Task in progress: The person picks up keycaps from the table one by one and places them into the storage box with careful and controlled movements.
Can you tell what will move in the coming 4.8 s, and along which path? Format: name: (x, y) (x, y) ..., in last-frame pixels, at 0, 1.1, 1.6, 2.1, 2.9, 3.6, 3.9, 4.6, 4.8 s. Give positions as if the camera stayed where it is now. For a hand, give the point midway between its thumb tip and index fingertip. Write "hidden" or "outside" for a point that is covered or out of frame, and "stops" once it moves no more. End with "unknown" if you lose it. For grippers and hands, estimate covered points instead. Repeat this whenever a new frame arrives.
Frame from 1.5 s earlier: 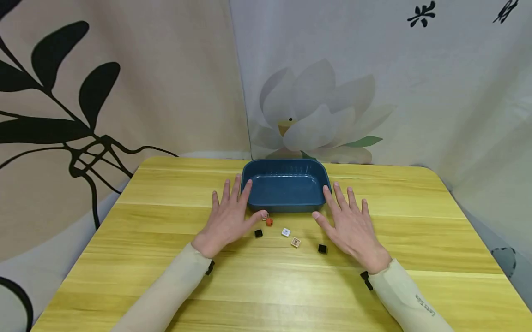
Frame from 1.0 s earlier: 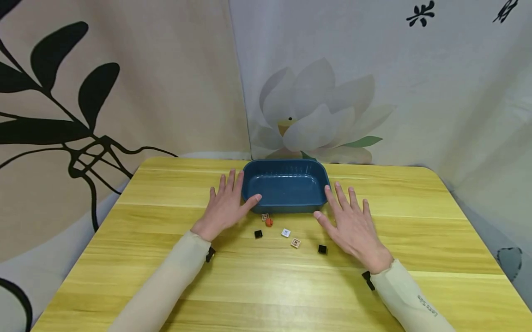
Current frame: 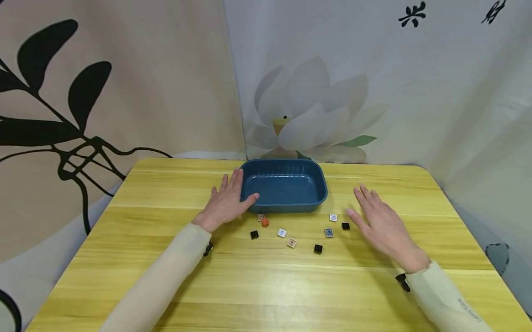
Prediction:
black keycap: (346, 226) (347, 229) (342, 213) (319, 193) (296, 188) (296, 189) stops
right hand: (347, 200) (341, 229) (337, 214) (312, 195) (288, 189) (289, 190) (296, 183) (309, 202) (308, 212)

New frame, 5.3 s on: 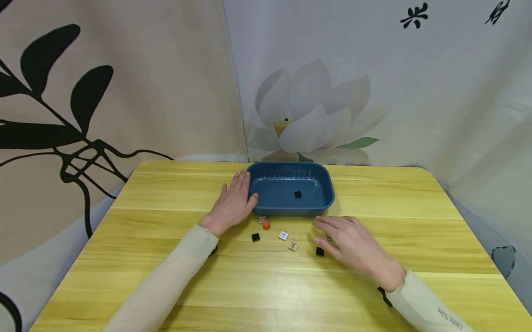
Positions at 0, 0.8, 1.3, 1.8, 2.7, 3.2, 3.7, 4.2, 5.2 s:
black keycap: (320, 252) (320, 252) (319, 250) (318, 248) (306, 199) (300, 191) (293, 190) (287, 189) (284, 193)
right hand: (309, 233) (308, 253) (311, 255) (310, 249) (296, 203) (291, 195) (283, 193) (278, 191) (280, 187)

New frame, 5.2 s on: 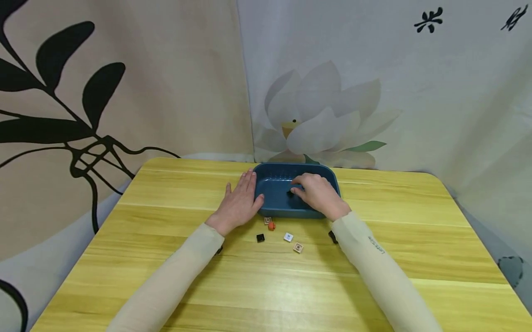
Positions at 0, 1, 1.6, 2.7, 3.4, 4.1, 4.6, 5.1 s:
blue-gray keycap: (335, 238) (335, 238) (335, 238) hidden (338, 245) (334, 234) (327, 218) (318, 196)
right hand: (286, 188) (311, 213) (316, 234) (328, 247) (329, 247) (325, 234) (317, 220) (307, 199)

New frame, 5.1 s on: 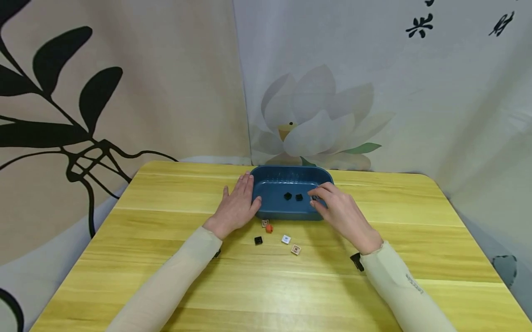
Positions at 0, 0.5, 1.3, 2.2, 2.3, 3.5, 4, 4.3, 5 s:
right hand: (304, 201) (300, 191) (299, 196) (315, 187) (317, 189) (337, 221) (330, 229) stops

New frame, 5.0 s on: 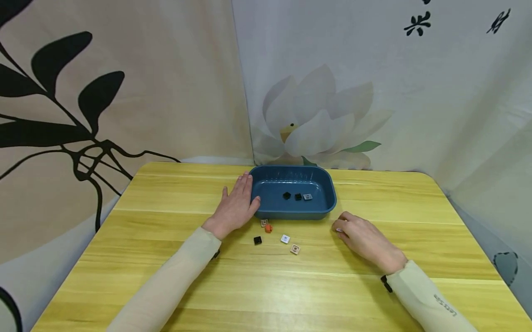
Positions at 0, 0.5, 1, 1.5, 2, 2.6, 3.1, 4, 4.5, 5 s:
white keycap: (339, 228) (341, 230) (346, 228) (348, 219) (332, 203) (312, 197) (303, 195) (296, 199) stops
right hand: (330, 231) (332, 231) (336, 228) (337, 221) (322, 206) (303, 199) (294, 196) (288, 198) (289, 199) (292, 193)

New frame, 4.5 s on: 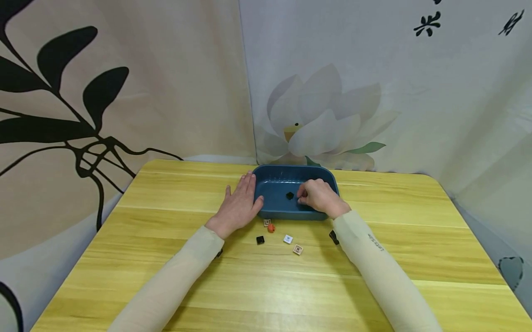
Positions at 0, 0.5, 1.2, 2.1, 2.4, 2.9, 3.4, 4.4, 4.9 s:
beige keycap: (298, 250) (298, 250) (298, 250) (298, 250) (299, 252) (300, 246) (301, 240) (302, 202) (297, 193)
right hand: (293, 199) (296, 193) (292, 220) (288, 250) (290, 254) (294, 253) (296, 243) (292, 207) (289, 197)

